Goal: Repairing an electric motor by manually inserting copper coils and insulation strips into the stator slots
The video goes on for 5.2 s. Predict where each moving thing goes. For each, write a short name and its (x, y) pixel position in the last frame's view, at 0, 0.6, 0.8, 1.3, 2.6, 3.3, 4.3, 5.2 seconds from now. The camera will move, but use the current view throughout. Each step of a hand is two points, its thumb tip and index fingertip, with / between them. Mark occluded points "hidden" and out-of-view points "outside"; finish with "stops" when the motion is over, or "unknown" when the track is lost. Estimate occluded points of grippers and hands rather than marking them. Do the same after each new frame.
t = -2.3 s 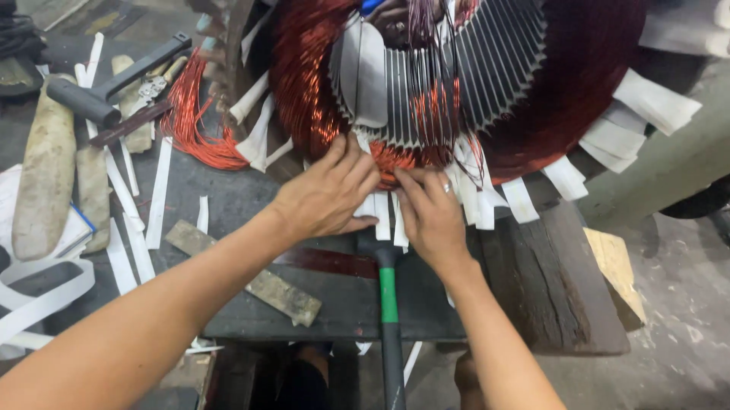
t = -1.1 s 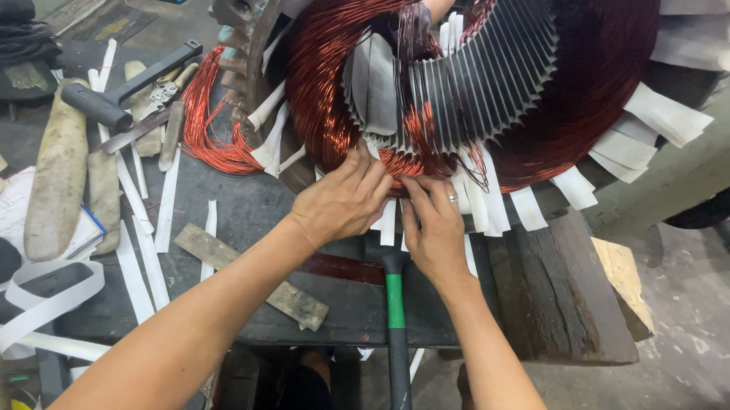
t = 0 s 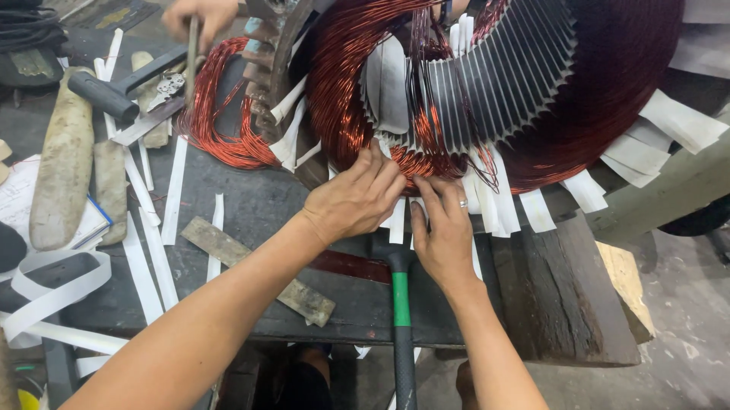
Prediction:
loose-stranded copper wire coil: (420, 162) (422, 163) (421, 162) (422, 164) (426, 164) (425, 163) (425, 164) (464, 158)
right hand: (415, 202)/(415, 177) (416, 202)/(416, 177) (415, 202)/(416, 177) (415, 201)/(415, 176) (417, 203)/(417, 178) (417, 202)/(418, 178) (416, 203)/(418, 178) (388, 139)/(402, 102)

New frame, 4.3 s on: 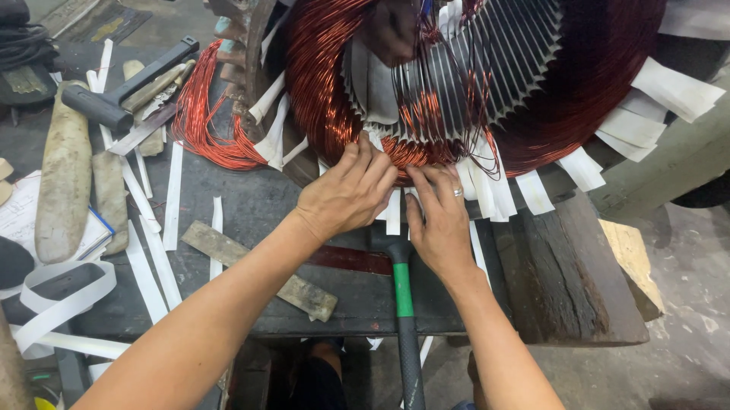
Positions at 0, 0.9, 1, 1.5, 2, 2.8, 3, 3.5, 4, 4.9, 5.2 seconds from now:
loose-stranded copper wire coil: (415, 153) (452, 143) (454, 143) (390, 142) (401, 145) (420, 147) (421, 148) (417, 150) (417, 151) (411, 151) (410, 151)
right hand: (410, 193)/(408, 168) (373, 130)/(385, 90) (380, 130)/(384, 111) (387, 153)/(382, 147) (390, 166)/(385, 158) (394, 178)/(390, 180) stops

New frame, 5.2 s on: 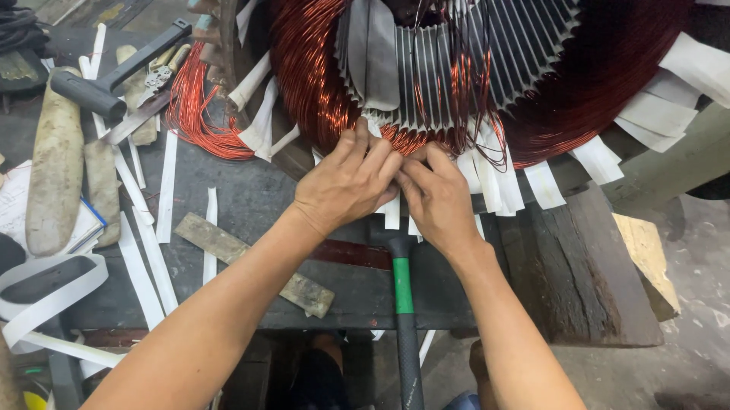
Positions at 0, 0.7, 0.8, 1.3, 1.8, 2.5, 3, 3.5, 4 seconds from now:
right hand: (396, 171)/(392, 169) (397, 173)/(395, 163) (397, 172)/(395, 162) (394, 172)/(394, 160) (399, 172)/(394, 159) (396, 163)/(397, 169) (413, 173)/(402, 163) (408, 168)/(418, 167) (411, 181)/(414, 162)

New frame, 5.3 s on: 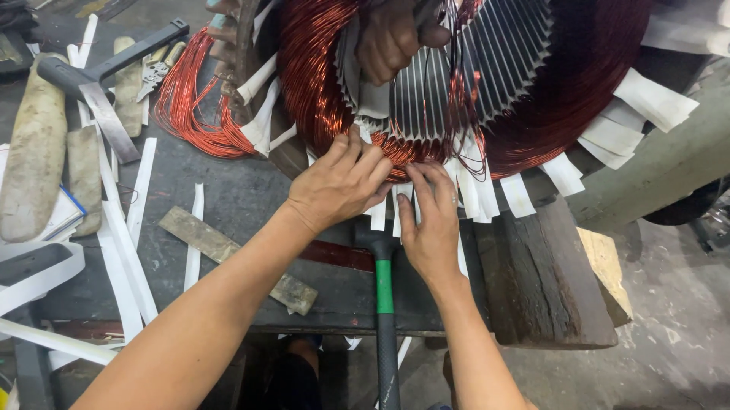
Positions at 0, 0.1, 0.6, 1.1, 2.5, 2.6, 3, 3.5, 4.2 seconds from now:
loose-stranded copper wire coil: (408, 151) (408, 151) (408, 151) (412, 151) (409, 156) (408, 156) (409, 156) (407, 155) (394, 131)
left hand: (393, 181)/(372, 163) (393, 181)/(372, 162) (392, 181)/(372, 162) (392, 180)/(371, 164) (389, 181)/(370, 162) (390, 181)/(371, 163) (386, 178)/(369, 165) (379, 169)/(368, 168) (382, 174)/(376, 149)
right hand: (400, 193)/(407, 165) (401, 193)/(407, 165) (400, 193)/(406, 165) (408, 194)/(409, 168) (402, 100)/(424, 86) (426, 105)/(443, 68) (471, 84)/(487, 47) (479, 93)/(489, 49) (375, 114)/(398, 70)

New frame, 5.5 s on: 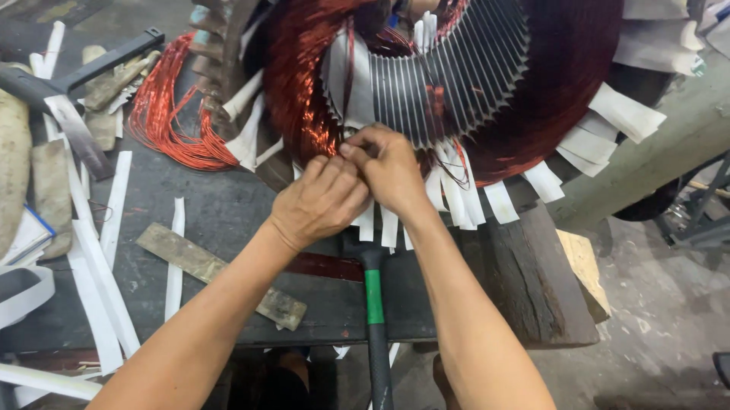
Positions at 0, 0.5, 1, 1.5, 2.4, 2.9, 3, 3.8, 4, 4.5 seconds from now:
loose-stranded copper wire coil: (424, 159) (429, 160) (396, 160) stops
left hand: (372, 197)/(357, 178) (376, 197)/(358, 155) (388, 191)/(360, 166) (383, 186)/(358, 169) (380, 196)/(356, 176) stops
right hand: (342, 150)/(340, 148) (361, 176)/(353, 174) (392, 198)/(382, 184) (393, 190)/(387, 185) (387, 193)/(382, 180) stops

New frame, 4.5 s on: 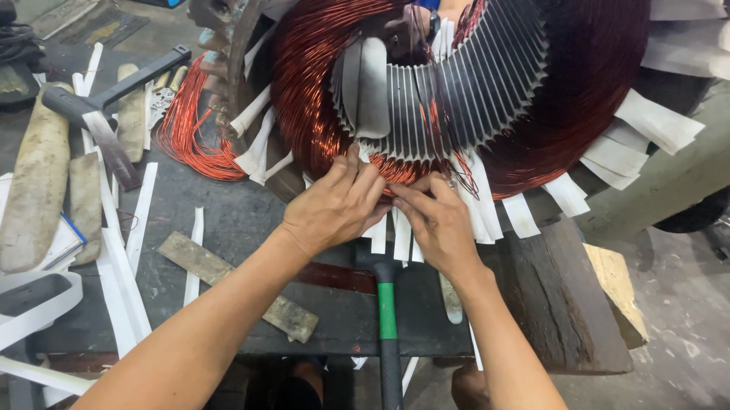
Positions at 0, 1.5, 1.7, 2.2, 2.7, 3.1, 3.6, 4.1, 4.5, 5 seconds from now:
loose-stranded copper wire coil: (401, 169) (402, 171) (403, 171) (405, 172) (376, 159) (383, 163) (379, 163) (378, 164) (375, 165) (386, 163)
right hand: (396, 202)/(389, 191) (397, 202)/(391, 189) (397, 201)/(391, 189) (400, 209)/(395, 197) (380, 169)/(374, 157) (391, 192)/(379, 170) (391, 180)/(386, 157) (385, 179)/(381, 159) (382, 179)/(372, 165) (378, 191)/(370, 191)

